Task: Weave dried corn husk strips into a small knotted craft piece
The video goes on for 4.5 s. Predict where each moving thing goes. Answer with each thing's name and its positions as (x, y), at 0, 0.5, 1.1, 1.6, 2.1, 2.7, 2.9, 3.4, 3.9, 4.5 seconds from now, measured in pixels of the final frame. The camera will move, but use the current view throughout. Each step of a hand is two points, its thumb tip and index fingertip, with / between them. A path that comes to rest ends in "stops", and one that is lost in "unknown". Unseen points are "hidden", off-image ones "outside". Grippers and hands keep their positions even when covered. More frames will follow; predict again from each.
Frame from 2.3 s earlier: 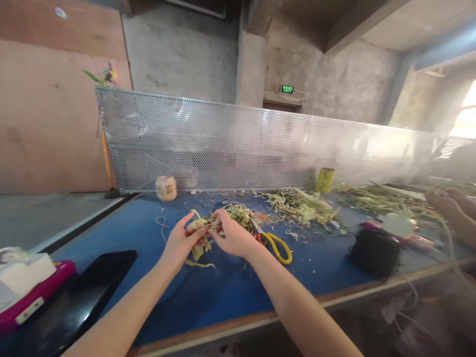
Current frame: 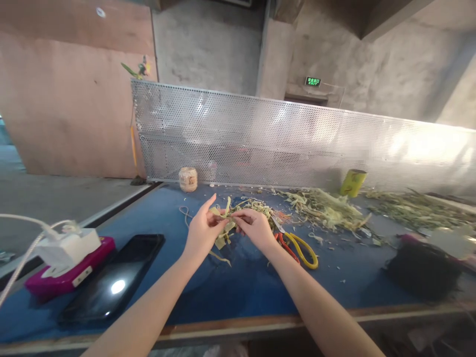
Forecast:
woven corn husk piece: (225, 221) (225, 222) (231, 221) (230, 219) (230, 220) (235, 220) stops
left hand: (230, 218)/(215, 195) (229, 217)/(215, 201) (236, 225)/(214, 194) (235, 220)/(219, 195) (234, 219)/(218, 197) (236, 219)/(221, 199) (237, 221)/(223, 198) (241, 225)/(225, 199) (239, 224)/(223, 198) (237, 222)/(225, 199)
right hand: (234, 220)/(231, 219) (238, 226)/(229, 217) (237, 224)/(239, 232) (236, 224)/(240, 230) (240, 221)/(232, 220) (238, 224)/(235, 218) (240, 222)/(235, 221) (239, 220)/(240, 219) (240, 221)/(242, 225) (241, 226)/(243, 232)

